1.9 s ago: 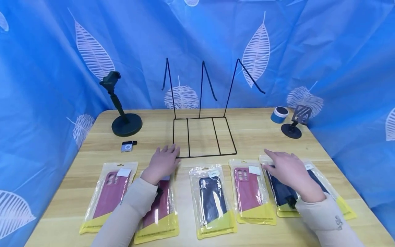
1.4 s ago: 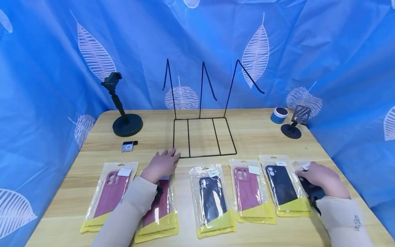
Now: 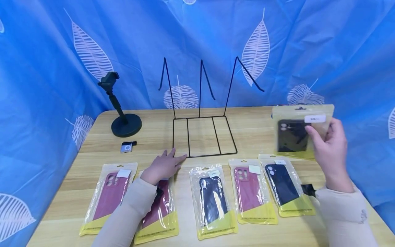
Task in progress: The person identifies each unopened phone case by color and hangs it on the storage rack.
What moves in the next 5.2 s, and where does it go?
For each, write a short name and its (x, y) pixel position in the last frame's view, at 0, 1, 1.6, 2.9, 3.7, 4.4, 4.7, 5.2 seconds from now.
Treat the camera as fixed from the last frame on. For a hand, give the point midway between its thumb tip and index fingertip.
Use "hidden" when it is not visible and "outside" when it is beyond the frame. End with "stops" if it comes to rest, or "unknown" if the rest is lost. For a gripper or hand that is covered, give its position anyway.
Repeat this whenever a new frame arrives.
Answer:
black phone case in yellow pouch: (299, 133) (257, 117) (256, 116) (243, 97) (237, 86) (234, 82) stops
left hand: (183, 162) (173, 161) (176, 152) (176, 152) unknown
right hand: (316, 121) (270, 102) (269, 100) (253, 83) (247, 73) (248, 76) (257, 78) (269, 145)

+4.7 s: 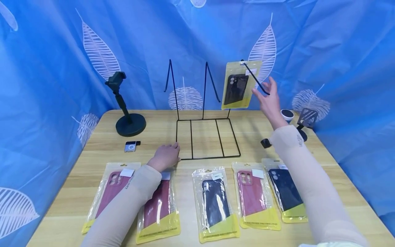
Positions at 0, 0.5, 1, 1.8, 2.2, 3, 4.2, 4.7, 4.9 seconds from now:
black phone case in yellow pouch: (286, 189) (286, 189) (285, 189) (282, 150) (267, 124) (257, 119) (247, 101) (243, 96) (242, 94)
right hand: (263, 81) (273, 149) (287, 165) (297, 124) (295, 93) (282, 89) (263, 72) (258, 67) (257, 65)

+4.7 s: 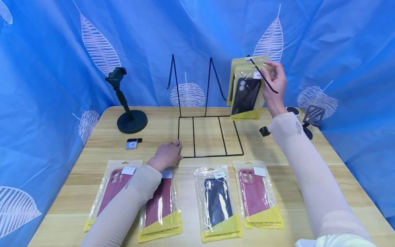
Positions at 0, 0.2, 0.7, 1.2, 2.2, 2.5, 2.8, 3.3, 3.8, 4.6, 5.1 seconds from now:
black phone case in yellow pouch: (248, 94) (247, 91) (246, 89) (245, 86) (242, 84) stops
pink phone case in yellow pouch: (256, 193) (256, 193) (256, 193) (256, 193) (256, 193) (256, 193) (256, 194) (256, 196) (257, 200) (258, 181) (263, 145)
right hand: (264, 62) (264, 61) (262, 58) (264, 59) (261, 126) (255, 153) (255, 168) (259, 174) (265, 172) (271, 148) (283, 122)

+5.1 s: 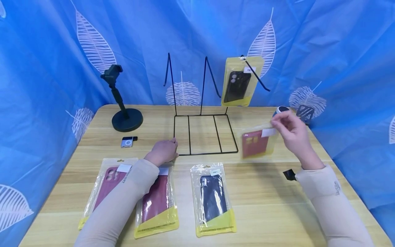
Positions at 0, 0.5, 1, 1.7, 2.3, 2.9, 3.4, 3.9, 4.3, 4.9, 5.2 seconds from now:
pink phone case in yellow pouch: (257, 142) (260, 121) (258, 116) (247, 101) (243, 95) (242, 91) (241, 89) stops
right hand: (276, 120) (290, 88) (285, 85) (272, 74) (266, 66) (264, 63) (262, 61) (263, 61) (264, 61) (268, 73) (255, 106)

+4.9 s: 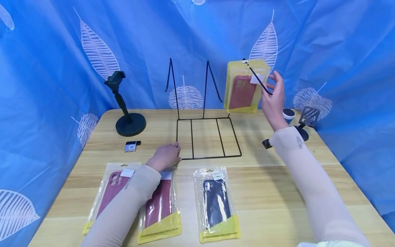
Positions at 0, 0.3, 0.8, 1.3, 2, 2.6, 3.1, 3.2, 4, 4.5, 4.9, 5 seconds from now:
black phone case in yellow pouch: (217, 202) (217, 202) (217, 202) (217, 202) (217, 202) (217, 201) (218, 194) (218, 189) (223, 137) (221, 128) (219, 124) (219, 122)
left hand: (180, 154) (180, 154) (180, 154) (180, 153) (199, 169) (200, 181) (206, 166) (207, 161) (209, 114) (209, 102) (209, 98) (207, 97)
right hand: (270, 75) (258, 108) (231, 148) (230, 146) unknown

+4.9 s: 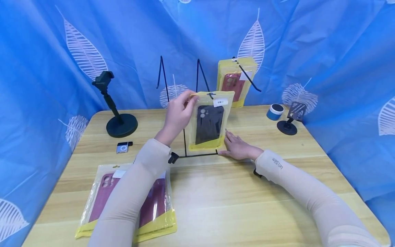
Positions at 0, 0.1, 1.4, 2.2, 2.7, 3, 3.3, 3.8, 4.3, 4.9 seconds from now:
black phone case in yellow pouch: (209, 121) (209, 119) (205, 93) (201, 86) stops
left hand: (198, 96) (196, 95) (192, 72) (188, 68) (179, 78) (170, 122) (156, 160) (148, 177) (143, 179) (138, 180)

